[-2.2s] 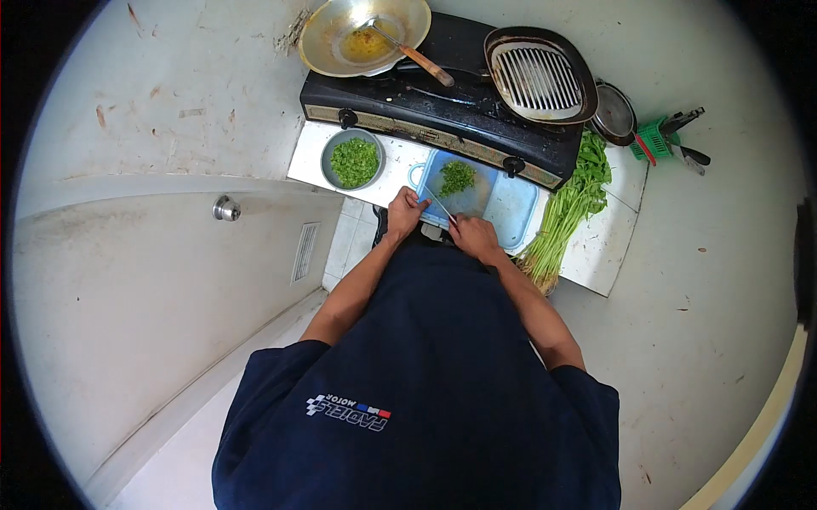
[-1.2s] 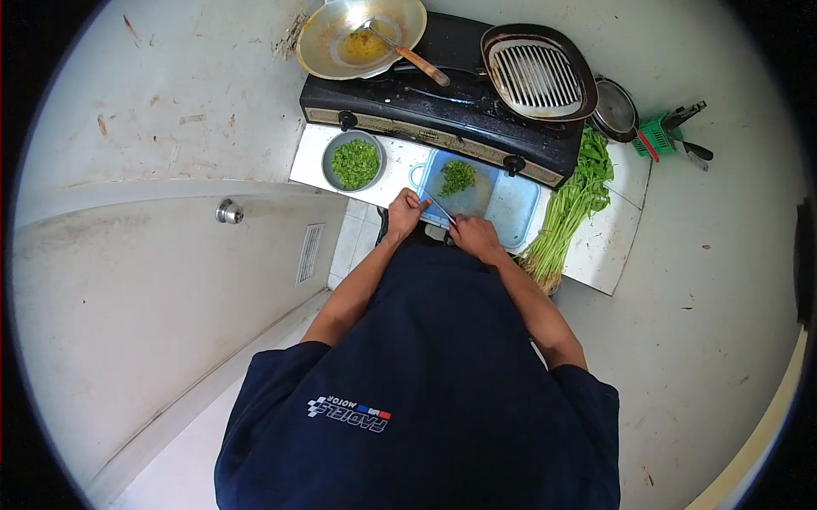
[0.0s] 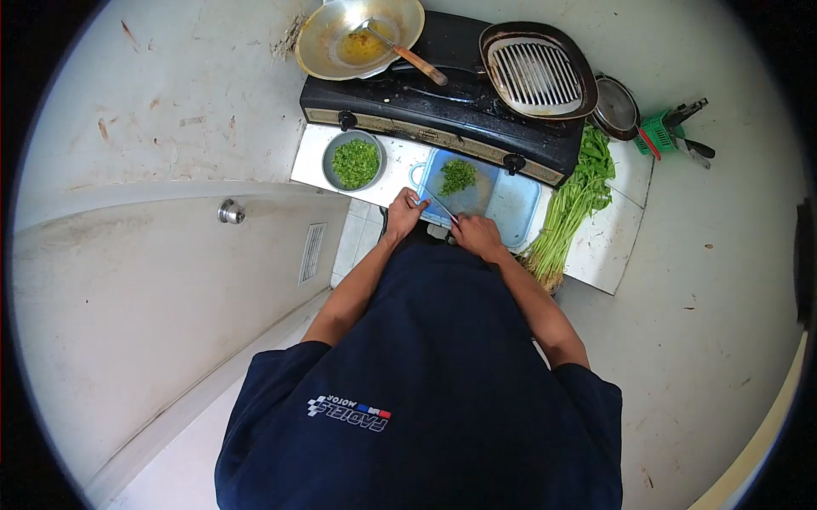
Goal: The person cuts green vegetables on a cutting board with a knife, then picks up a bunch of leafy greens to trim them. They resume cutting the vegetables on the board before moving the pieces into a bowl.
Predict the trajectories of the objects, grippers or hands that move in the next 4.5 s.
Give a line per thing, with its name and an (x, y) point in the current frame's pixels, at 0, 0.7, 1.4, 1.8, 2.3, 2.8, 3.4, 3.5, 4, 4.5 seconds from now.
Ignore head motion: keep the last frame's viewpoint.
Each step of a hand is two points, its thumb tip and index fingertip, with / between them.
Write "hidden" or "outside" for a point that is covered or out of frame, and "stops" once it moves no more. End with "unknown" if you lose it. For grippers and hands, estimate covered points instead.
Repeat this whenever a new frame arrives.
red-handled kitchen knife: (447, 210) (448, 209) (447, 208) (444, 211) (462, 195) (469, 195) (471, 204) (476, 207) (525, 214) (520, 213)
left hand: (429, 203)/(416, 202) (432, 200)/(414, 203) (431, 200)/(414, 203) (430, 201)/(415, 202) (425, 183)/(426, 183) (451, 189)/(461, 174) (443, 198)/(451, 176) (437, 195)/(443, 171) (424, 187)/(424, 164) (422, 183)/(418, 163)
right hand: (454, 227)/(463, 225) (455, 225)/(463, 223) (454, 223)/(463, 222) (452, 225)/(461, 224) (467, 210)/(477, 210) (478, 213)/(488, 209) (481, 220)/(491, 220) (488, 223)/(497, 223) (521, 232)/(529, 233) (522, 237)/(532, 232)

